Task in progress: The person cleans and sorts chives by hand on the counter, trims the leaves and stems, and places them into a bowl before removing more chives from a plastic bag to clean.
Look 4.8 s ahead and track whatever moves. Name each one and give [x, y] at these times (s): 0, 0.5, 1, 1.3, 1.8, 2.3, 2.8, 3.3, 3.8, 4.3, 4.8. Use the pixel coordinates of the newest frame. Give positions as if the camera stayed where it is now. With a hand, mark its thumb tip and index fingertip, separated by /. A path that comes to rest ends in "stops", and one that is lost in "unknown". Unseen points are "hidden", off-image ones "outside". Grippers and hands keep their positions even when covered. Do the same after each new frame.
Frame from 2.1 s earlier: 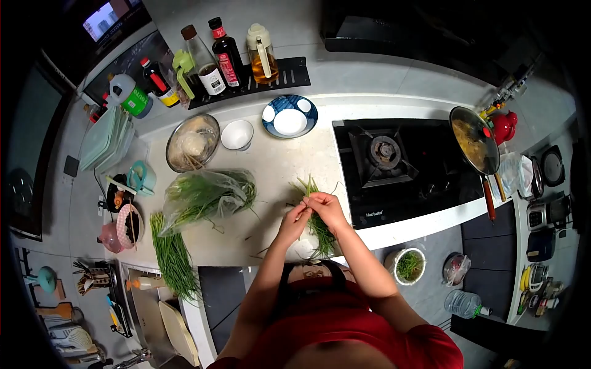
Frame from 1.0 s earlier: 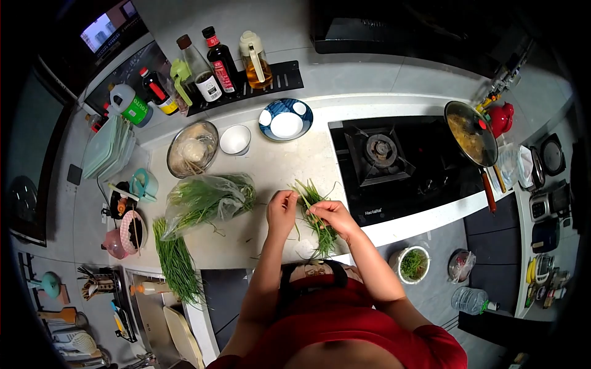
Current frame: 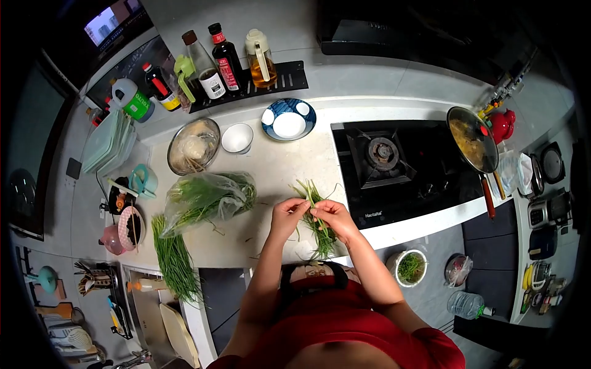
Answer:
green chive stalk: [315, 212] [315, 212] [315, 214] [314, 213] [314, 214] [310, 214] [310, 213] [310, 211] [276, 209] [252, 211] [278, 200]
left hand: [307, 204]/[306, 202] [295, 197]/[293, 192] [297, 199]/[296, 199] [307, 206]/[303, 203] [293, 198]/[291, 198] [303, 203]/[302, 201] [289, 193]/[290, 194] [278, 198]/[273, 194] [245, 196]/[252, 190] [262, 200]/[262, 201] [298, 186]/[300, 186]
right hand: [314, 210]/[313, 210] [317, 207]/[310, 209] [314, 213]/[309, 214] [312, 214]/[310, 215] [312, 216]/[311, 217] [308, 211]/[304, 216] [310, 208]/[304, 214] [308, 202]/[302, 204] [311, 225]/[306, 217] [314, 193]/[316, 191] [305, 198]/[302, 195]

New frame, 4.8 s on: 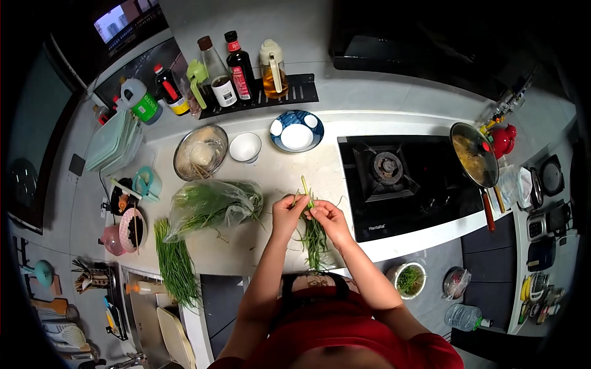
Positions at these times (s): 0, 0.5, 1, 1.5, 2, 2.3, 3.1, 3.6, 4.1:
green chive stalk: [288, 210] [284, 205] [273, 201] [285, 202] [277, 196] [295, 208] [291, 207] [263, 199] [298, 216]
green chive stalk: [309, 203] [319, 207] [324, 216] [321, 214] [324, 218] [318, 211] [329, 216] [332, 226] [324, 213]
left hand: [308, 197]/[309, 198] [299, 194]/[295, 191] [288, 193]/[282, 186] [300, 192]/[301, 194] [288, 186]/[285, 180] [314, 204]/[312, 204] [305, 199]/[302, 199] [271, 193]/[267, 189] [320, 219]/[319, 216]
right hand: [314, 209]/[311, 207] [323, 209]/[320, 213] [326, 209]/[319, 215] [319, 209]/[314, 210] [322, 211]/[317, 210] [318, 212]/[315, 207] [326, 206]/[324, 203] [330, 209]/[325, 207] [325, 201]/[325, 198]

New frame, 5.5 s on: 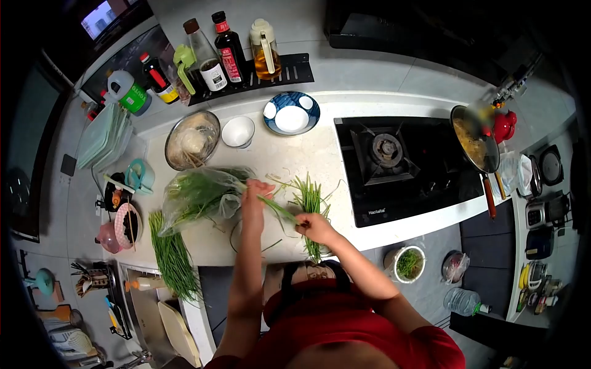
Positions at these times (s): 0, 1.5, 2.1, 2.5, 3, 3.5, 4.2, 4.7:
green chive stalk: [275, 207] [253, 203] [253, 203] [258, 204] [242, 192] [250, 204] [241, 195] [254, 206]
green chive stalk: [275, 207] [253, 203] [253, 203] [260, 204] [244, 192] [252, 204] [241, 195] [254, 206]
green chive stalk: hidden [300, 200] [287, 189] [283, 202] [288, 212] [277, 211] [283, 214] [278, 219]
left hand: [249, 180]/[263, 184] [263, 203]/[254, 195] [267, 197]/[264, 191] [275, 200]/[276, 199] [250, 187]/[246, 186] [267, 200]/[268, 199] [251, 197]/[247, 190] [271, 201]/[273, 204]
right hand: [298, 228]/[295, 221] [297, 198]/[299, 195] [282, 186]/[289, 185] [277, 202]/[280, 200] [283, 208]/[280, 208] [275, 207]/[270, 209] [285, 203]/[277, 207] [278, 209]/[274, 209]

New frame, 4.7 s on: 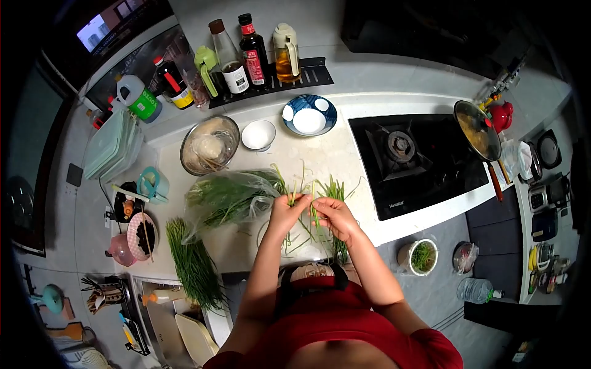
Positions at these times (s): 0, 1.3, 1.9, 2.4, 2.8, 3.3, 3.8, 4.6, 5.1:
green chive stalk: [291, 203] [284, 200] [280, 197] [275, 198] [266, 203] [296, 195] [297, 194] [281, 192] [284, 199]
green chive stalk: [291, 203] [284, 200] [280, 197] [275, 198] [266, 203] [296, 195] [297, 194] [281, 192] [284, 199]
green chive stalk: [316, 214] [317, 216] [327, 212] [295, 208] [268, 204] [298, 195] [299, 194] [282, 192] [286, 199]
green chive stalk: hidden hidden hidden hidden [341, 201] [326, 201] [326, 205] [322, 209] [317, 211]
left hand: [309, 197]/[309, 200] [303, 191]/[307, 192] [295, 191]/[295, 192] [276, 187]/[284, 193] [264, 188]/[273, 189] [314, 192]/[312, 189] [310, 188]/[308, 187] [292, 188]/[288, 186] [303, 194]/[303, 196]
right hand: [316, 204]/[311, 205] [314, 206]/[311, 206] [326, 197]/[321, 199] [316, 215]/[313, 210] [340, 199]/[346, 200] [321, 198]/[328, 198] [323, 198]/[322, 197] [319, 205]/[314, 206] [314, 201]/[307, 204]

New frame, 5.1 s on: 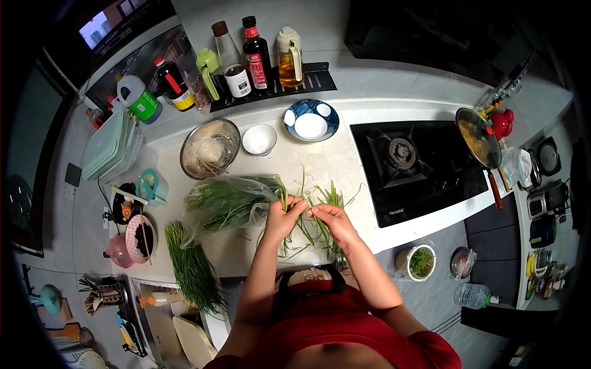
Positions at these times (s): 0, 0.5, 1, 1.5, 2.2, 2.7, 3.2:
left hand: [304, 202]/[304, 204] [303, 201]/[303, 202] [303, 203]/[302, 204] [306, 207]/[305, 209] [299, 204]/[299, 205] [297, 203]/[294, 208] [308, 212]/[311, 214]
right hand: [315, 209]/[309, 213] [315, 210]/[307, 216] [315, 210]/[308, 218] [314, 212]/[308, 221] [314, 216]/[308, 222] [319, 212]/[309, 217] [332, 201]/[323, 198]

